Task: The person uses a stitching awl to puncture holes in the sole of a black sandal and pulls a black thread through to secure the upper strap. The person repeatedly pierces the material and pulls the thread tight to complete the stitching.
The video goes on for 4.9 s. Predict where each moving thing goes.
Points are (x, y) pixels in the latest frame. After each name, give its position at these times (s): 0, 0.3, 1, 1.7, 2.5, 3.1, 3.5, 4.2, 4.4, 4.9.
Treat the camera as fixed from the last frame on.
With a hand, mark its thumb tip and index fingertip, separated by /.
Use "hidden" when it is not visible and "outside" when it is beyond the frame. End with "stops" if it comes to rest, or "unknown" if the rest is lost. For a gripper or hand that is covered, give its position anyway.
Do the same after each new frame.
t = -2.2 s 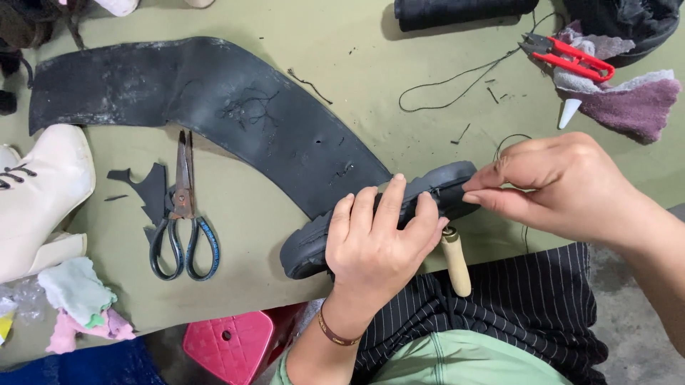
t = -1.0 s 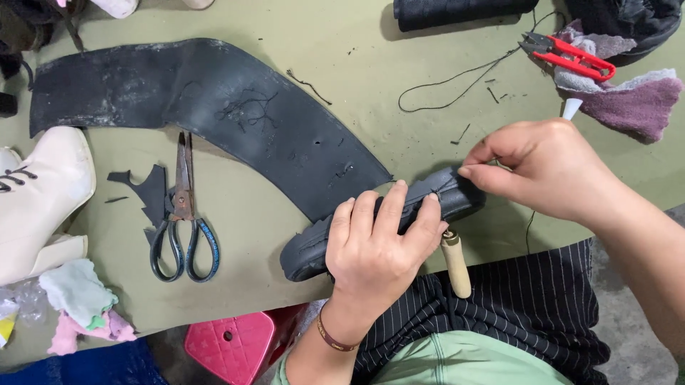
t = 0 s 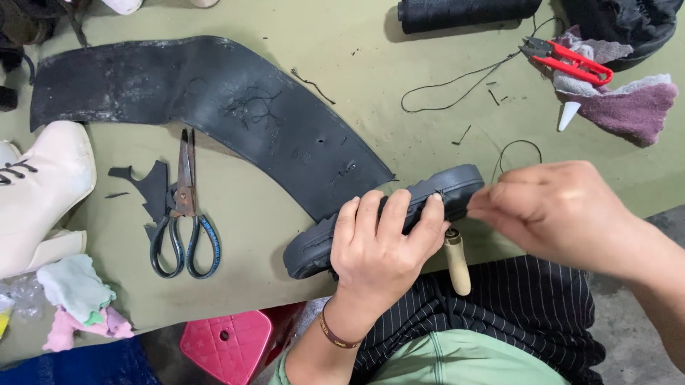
black stitching thread: (503, 163) (499, 172) (525, 241) (501, 161) (507, 170) (519, 184) (523, 183) (517, 188) (516, 179) (525, 157)
left hand: (436, 207)/(432, 201) (451, 219)/(435, 201) (453, 241)/(416, 231) (457, 229)/(412, 218) (422, 201)/(458, 192) (430, 191)/(450, 193) (436, 199)/(456, 188) (447, 207)/(428, 197) (435, 211)/(422, 201) (433, 223)/(435, 225)
right hand: (474, 214)/(479, 206) (477, 183)/(481, 178) (432, 176)/(437, 187) (463, 219)/(471, 210) (476, 232)/(476, 225) (503, 245)/(507, 238) (532, 214)/(532, 210) (527, 197)/(528, 195) (524, 182)/(527, 183) (437, 119)/(437, 121)

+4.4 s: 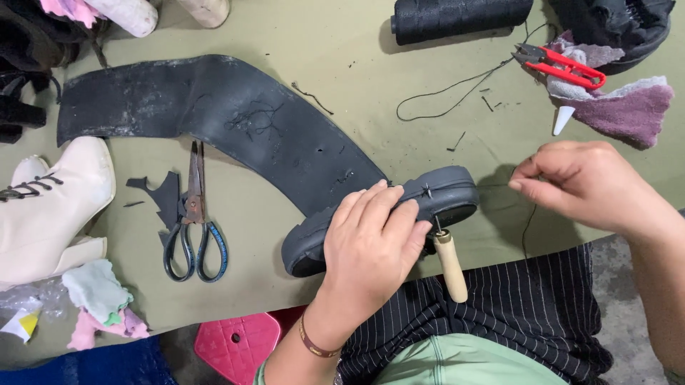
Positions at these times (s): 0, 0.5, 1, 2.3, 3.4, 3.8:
black sandal: (380, 221) (381, 232) (382, 238) (391, 227) stops
black stitching thread: (510, 185) (517, 164) (493, 197) (510, 200) stops
left hand: (423, 218)/(410, 208) (418, 230)/(421, 232) (417, 233)/(414, 254) (425, 216)/(416, 216) (427, 214)/(416, 219) (432, 214)/(415, 223)
right hand: (517, 188)/(521, 188) (429, 129)/(430, 129) (370, 159)/(370, 150) (449, 251)/(430, 253) (437, 257)/(442, 250) (448, 255)/(443, 264)

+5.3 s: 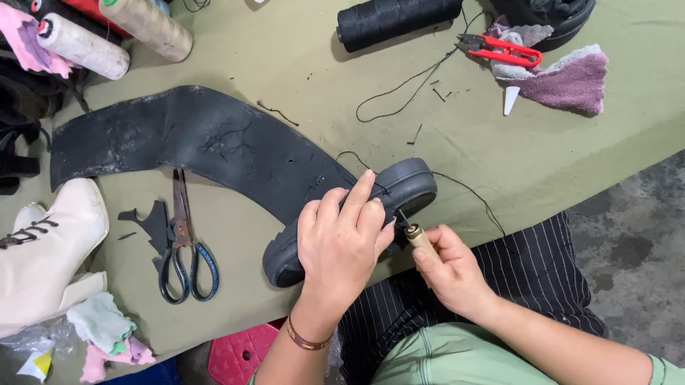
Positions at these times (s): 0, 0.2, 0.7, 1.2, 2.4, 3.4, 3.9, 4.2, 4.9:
wooden-handled stitching awl: (421, 243) (422, 244) (419, 251) (423, 252) (427, 254) (431, 252) stops
right hand: (417, 250)/(421, 251) (414, 256)/(423, 248) (429, 243)/(408, 267) (427, 253)/(417, 273) (430, 259)/(412, 264) (425, 263)/(431, 264) (437, 261)/(423, 272) (429, 266)/(428, 259) (431, 270)/(428, 264)

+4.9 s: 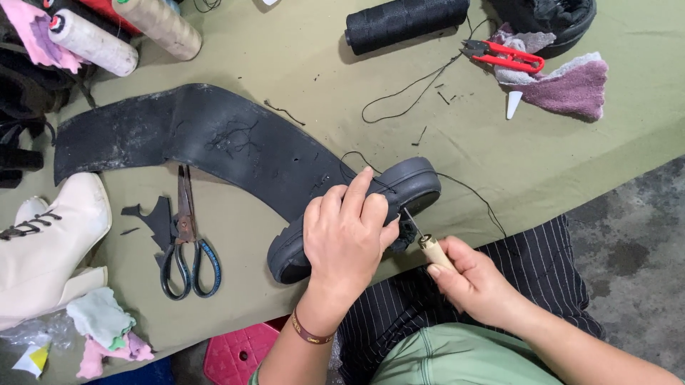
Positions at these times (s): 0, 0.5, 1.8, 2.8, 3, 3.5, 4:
black sandal: (354, 220) (353, 221) (355, 221) (354, 220) (354, 222) (348, 213) (322, 180)
wooden-handled stitching awl: (436, 253) (433, 255) (436, 256) (435, 262) (442, 257) (431, 240) (407, 199)
left hand: (394, 215)/(368, 216) (388, 211)/(371, 220) (393, 212)/(369, 215) (389, 210)/(370, 217) (391, 213)/(371, 218) (388, 214)/(352, 191) (358, 179)/(337, 160)
right hand: (432, 269)/(429, 264) (430, 270)/(434, 265) (427, 258)/(430, 254) (439, 250)/(424, 267) (435, 257)/(439, 266) (430, 241)/(422, 244) (404, 204)/(397, 195)

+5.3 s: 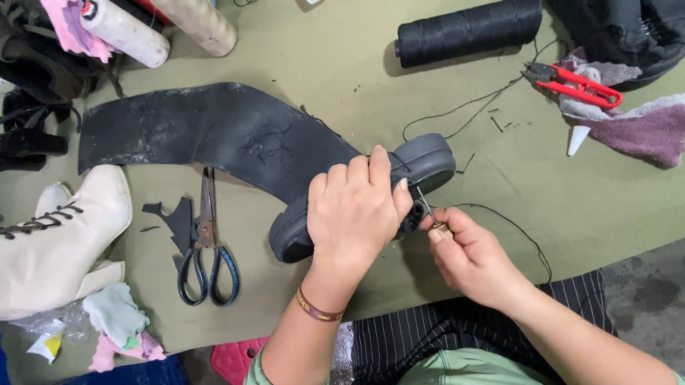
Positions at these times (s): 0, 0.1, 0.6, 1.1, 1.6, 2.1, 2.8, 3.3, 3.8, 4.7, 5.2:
wooden-handled stitching awl: (441, 231) (440, 230) (444, 242) (445, 232) (447, 236) (450, 238) (451, 239) (450, 232) (452, 242) (432, 214) (443, 215)
left hand: (399, 183)/(376, 151) (398, 182)/(376, 152) (396, 179)/(377, 152) (392, 174)/(377, 158) (392, 173)/(377, 160) (395, 177)/(377, 155) (392, 175)/(377, 162) (390, 174)/(375, 164) (390, 171)/(373, 150) (367, 150)/(358, 157) (368, 152)/(359, 161)
right hand: (438, 236)/(421, 228) (433, 233)/(431, 218) (445, 236)/(425, 232) (439, 240)/(440, 222) (439, 242)/(429, 236) (449, 240)/(430, 234) (446, 240)/(431, 241) (444, 241)/(444, 219) (441, 237)/(429, 236) (425, 222)/(413, 190) (444, 221)/(417, 194)

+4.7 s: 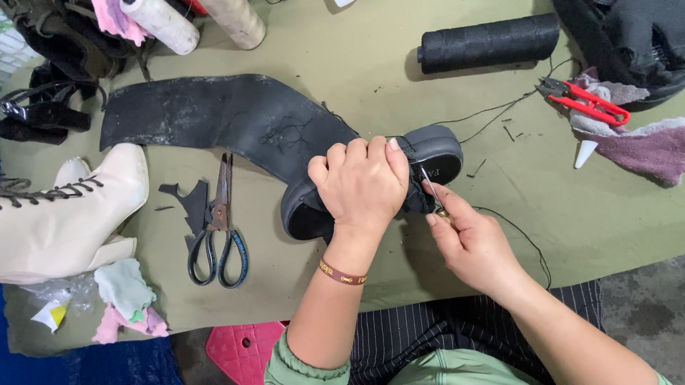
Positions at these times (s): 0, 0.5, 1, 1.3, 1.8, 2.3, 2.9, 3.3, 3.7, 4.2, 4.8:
black sandal: (371, 185) (371, 187) (370, 185) (371, 183) (371, 183) (370, 181) (373, 189) (375, 194) (375, 194) (375, 192) (379, 202)
wooden-handled stitching awl: (442, 213) (453, 214) (450, 212) (451, 205) (455, 207) (456, 195) (467, 201) (454, 232) (451, 239) (455, 234) (445, 226)
left hand: (389, 146)/(378, 152) (389, 147)/(378, 156) (388, 146)/(377, 152) (389, 146)/(379, 153) (392, 147)/(379, 150) (388, 140)/(380, 151) (389, 147)/(385, 170) (398, 161)/(390, 159) (398, 160)/(390, 158) (408, 164)/(390, 156) (426, 197)/(400, 159)
right hand: (435, 219)/(426, 189) (453, 220)/(430, 192) (447, 218)/(427, 193) (444, 211)/(431, 184) (454, 208)/(436, 205) (444, 200)/(445, 185) (462, 217)/(464, 200) (451, 236)/(447, 229) (458, 236)/(433, 237) (453, 244)/(444, 227) (446, 231)/(431, 219)

